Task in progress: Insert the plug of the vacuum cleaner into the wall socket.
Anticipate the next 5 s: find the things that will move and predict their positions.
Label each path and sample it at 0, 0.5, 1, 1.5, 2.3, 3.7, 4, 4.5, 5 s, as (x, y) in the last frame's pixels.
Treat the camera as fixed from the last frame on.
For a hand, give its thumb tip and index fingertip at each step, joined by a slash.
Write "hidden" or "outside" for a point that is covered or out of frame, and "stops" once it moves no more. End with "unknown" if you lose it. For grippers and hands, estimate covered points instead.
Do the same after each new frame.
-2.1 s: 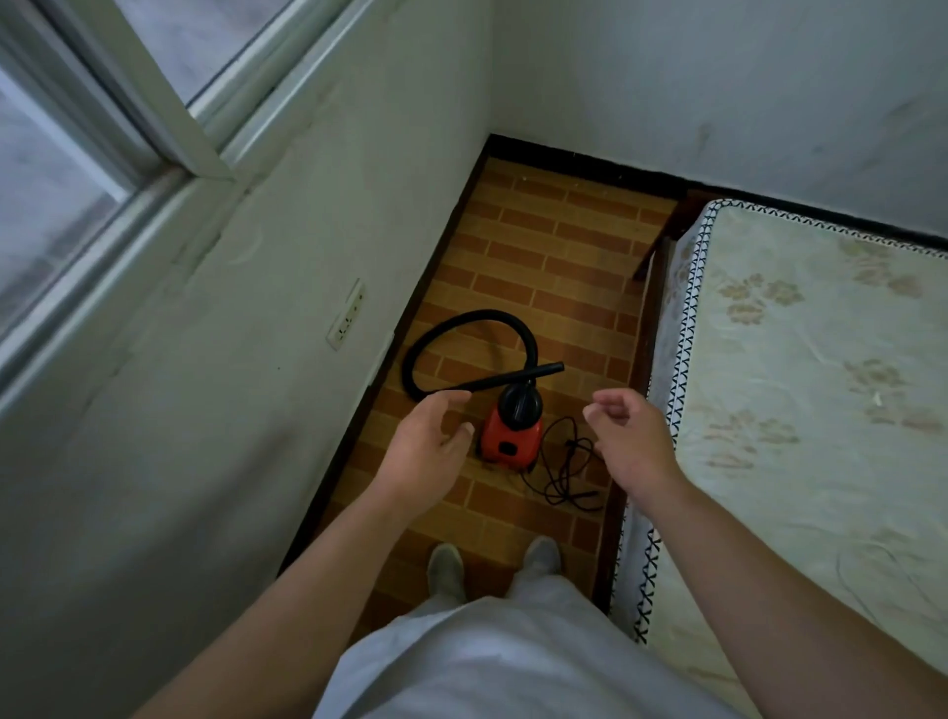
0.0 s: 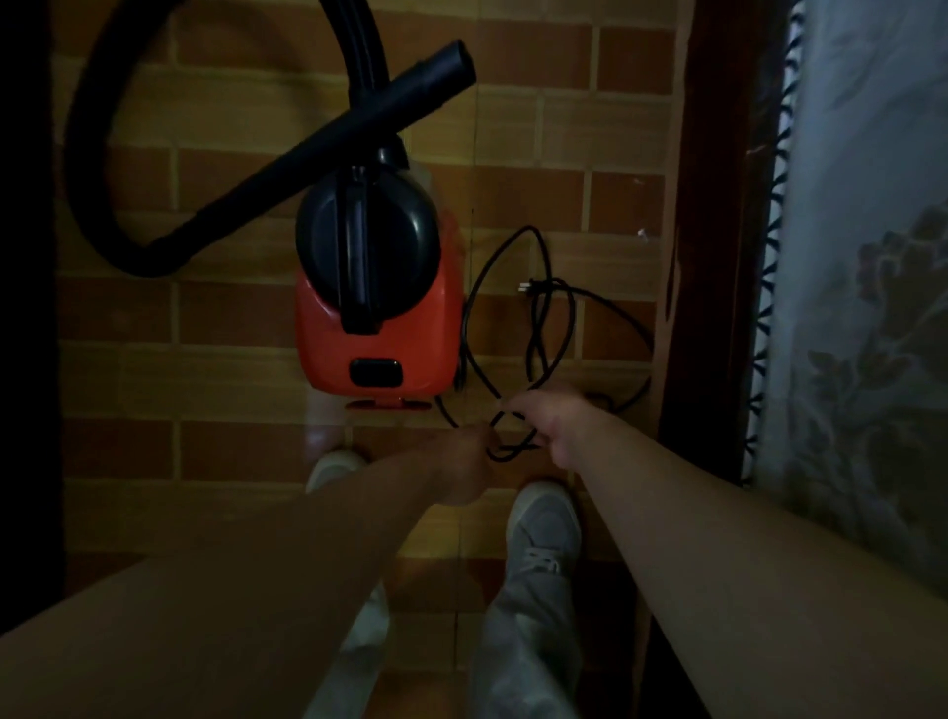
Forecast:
black power plug and cord: (536, 297) (538, 291) (703, 307) outside hidden hidden hidden hidden hidden
left hand: (497, 456)/(493, 437) (479, 493)/(480, 461) (760, 439)/(710, 518) unknown
right hand: (491, 405)/(520, 395) (574, 335)/(568, 331) (944, 349)/(916, 350) unknown

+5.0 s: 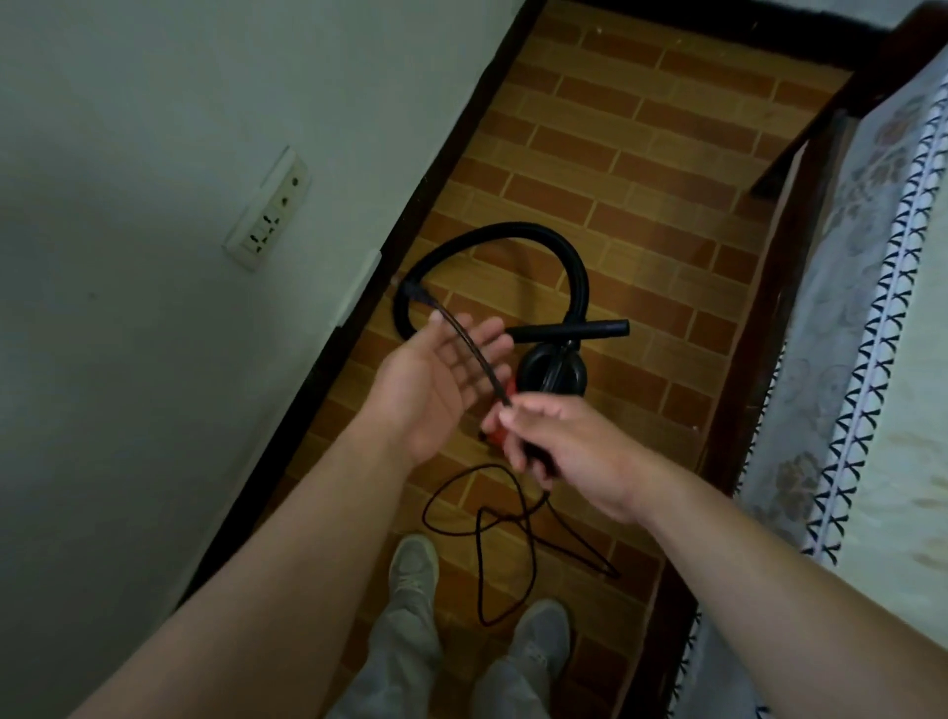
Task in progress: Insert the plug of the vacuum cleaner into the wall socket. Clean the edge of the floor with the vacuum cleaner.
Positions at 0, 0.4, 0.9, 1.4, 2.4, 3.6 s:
black power plug and cord: (419, 293) (392, 281) (295, 246) (271, 247) (262, 242) (268, 247)
left hand: (440, 318)/(479, 321) (401, 286)/(425, 285) (299, 258)/(323, 263) (278, 257)/(293, 257) (271, 252)/(291, 256) (476, 413)/(485, 406)
right hand: (506, 408)/(485, 430) (458, 337)/(443, 347) (311, 252)/(307, 269) (285, 248)/(284, 263) (271, 239)/(274, 256) (532, 367)/(549, 374)

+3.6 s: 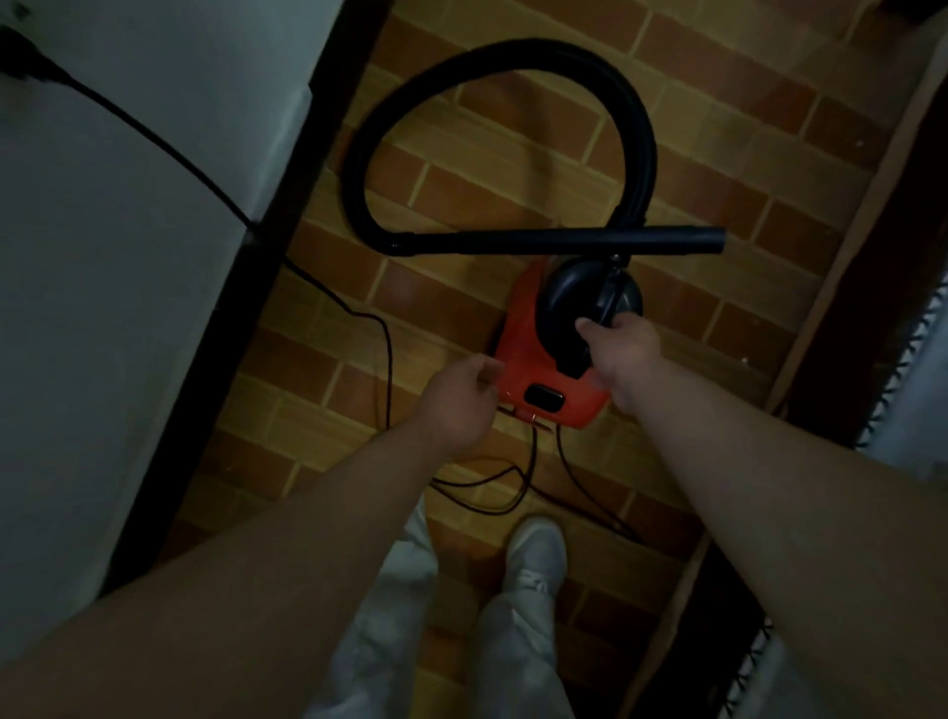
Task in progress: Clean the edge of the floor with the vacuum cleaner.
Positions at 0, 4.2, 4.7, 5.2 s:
black power plug and cord: (24, 56) (321, 627) (335, 600) (15, 49)
right hand: (576, 308)/(594, 314) (401, 612)/(395, 601) (404, 620)/(384, 589) (447, 636)/(452, 591)

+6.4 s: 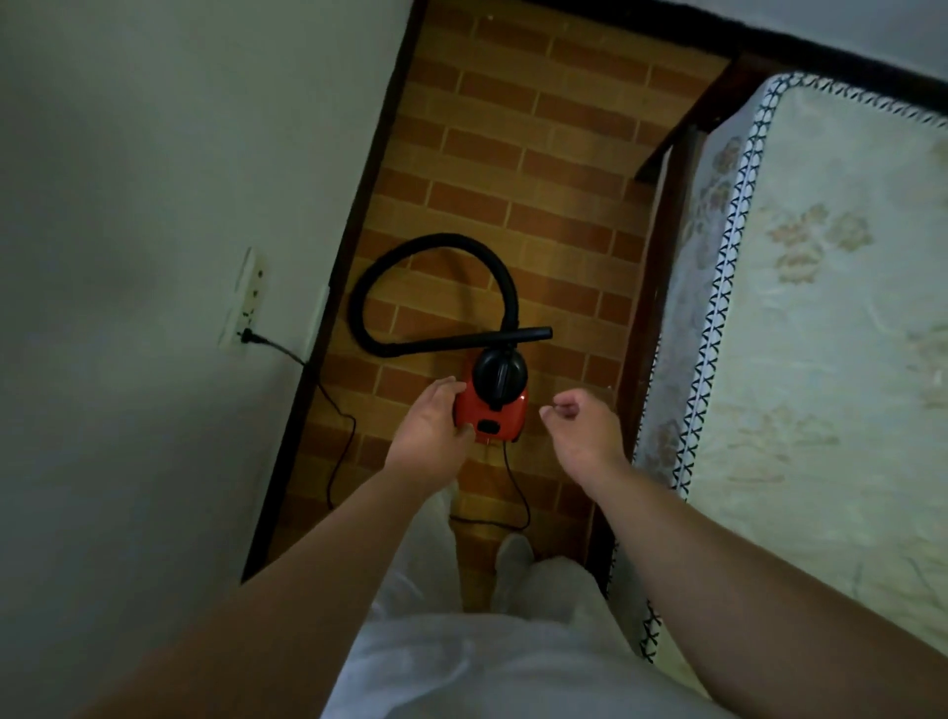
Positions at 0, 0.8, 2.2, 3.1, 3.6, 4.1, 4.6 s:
black vacuum wand and hose: (470, 341) (470, 341) (519, 298) (551, 92) outside outside outside
left hand: (467, 423)/(462, 378) (439, 350)/(443, 326) (488, 320)/(481, 296) (544, 165)/(534, 142) outside outside unknown
right hand: (545, 406)/(551, 396) (528, 342)/(536, 346) (547, 274)/(551, 276) (568, 33)/outside outside outside outside

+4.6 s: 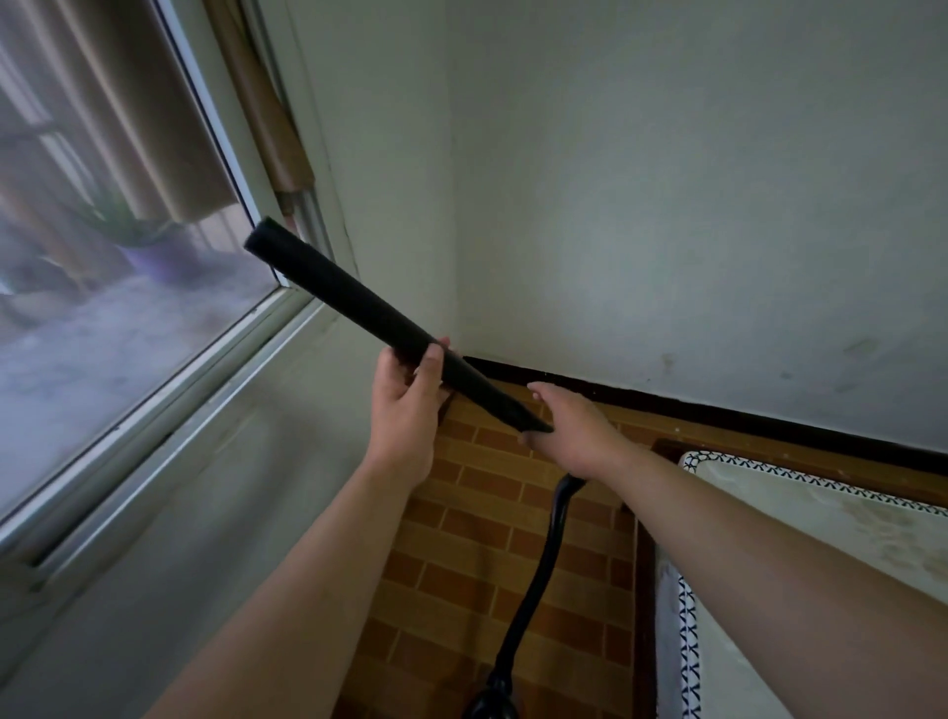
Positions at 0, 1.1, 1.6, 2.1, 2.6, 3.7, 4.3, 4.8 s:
black vacuum wand and hose: (397, 332) (497, 457) (548, 549) (535, 615) (508, 674) (492, 684) (491, 683) (492, 620)
left hand: (436, 356)/(431, 340) (507, 492)/(518, 503) (520, 600)/(529, 598) outside/(480, 713) outside outside outside outside/(441, 699)
right hand: (518, 436)/(526, 379) (508, 571)/(515, 570) (546, 654)/(552, 653) (526, 709)/(533, 713) outside outside outside (487, 704)/(498, 714)

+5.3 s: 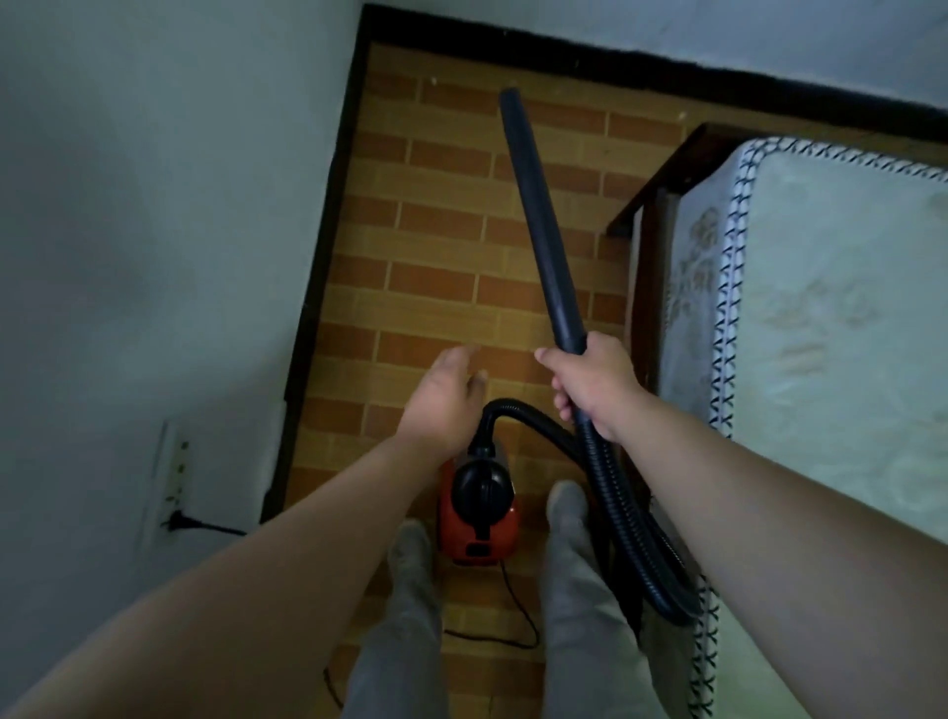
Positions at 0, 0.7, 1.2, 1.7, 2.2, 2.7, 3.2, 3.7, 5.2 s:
black vacuum wand and hose: (544, 230) outside outside outside outside outside (449, 54) (466, 83) (410, 77)
left hand: (483, 369)/(476, 339) outside/(635, 8) outside outside outside outside (464, 65)/(468, 81) (478, 92)/(481, 106) (421, 86)/(425, 101)
right hand: (538, 350)/(555, 351) (614, 43)/(613, 65) outside outside outside outside (473, 74)/(477, 89) (484, 100)/(487, 112) (429, 89)/(436, 106)

